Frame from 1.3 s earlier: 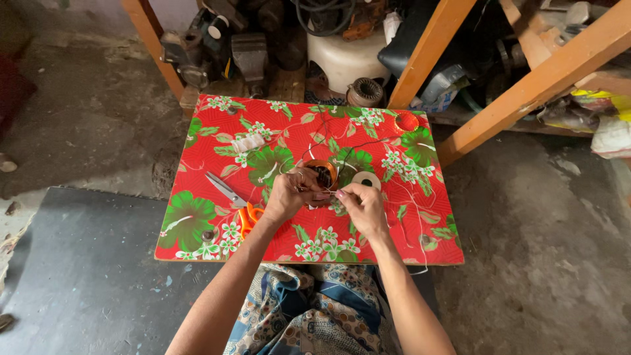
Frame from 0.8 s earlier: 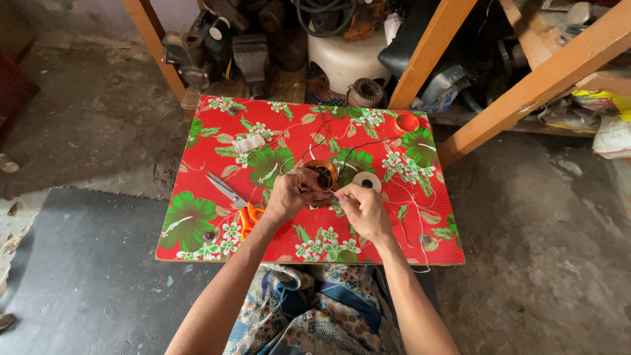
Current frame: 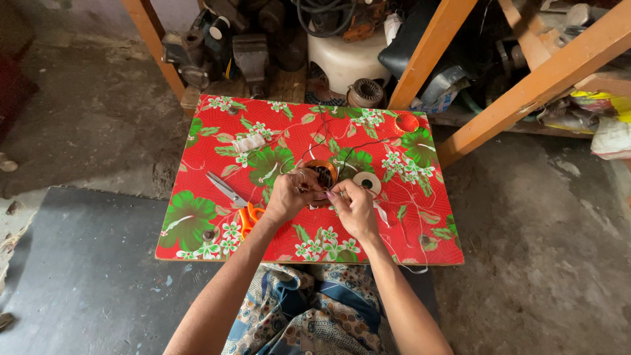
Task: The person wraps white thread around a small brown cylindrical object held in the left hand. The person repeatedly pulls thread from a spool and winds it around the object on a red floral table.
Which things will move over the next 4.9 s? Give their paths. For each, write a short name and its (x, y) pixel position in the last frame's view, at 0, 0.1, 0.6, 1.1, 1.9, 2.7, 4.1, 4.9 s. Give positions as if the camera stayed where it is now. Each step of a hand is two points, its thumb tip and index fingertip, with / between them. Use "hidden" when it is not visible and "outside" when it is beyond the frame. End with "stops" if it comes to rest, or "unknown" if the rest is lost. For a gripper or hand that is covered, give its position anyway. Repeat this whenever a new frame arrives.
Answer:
white thread: (326, 192) (327, 192) (328, 195) (328, 195) (328, 197) (329, 192) (331, 186) (311, 201)
right hand: (330, 193)/(333, 195) (332, 192)/(334, 195) (332, 195)/(335, 200) (333, 196)/(335, 198) (332, 206)/(332, 206) (346, 179)/(342, 190) (340, 169)/(336, 179) (310, 209)/(310, 214)

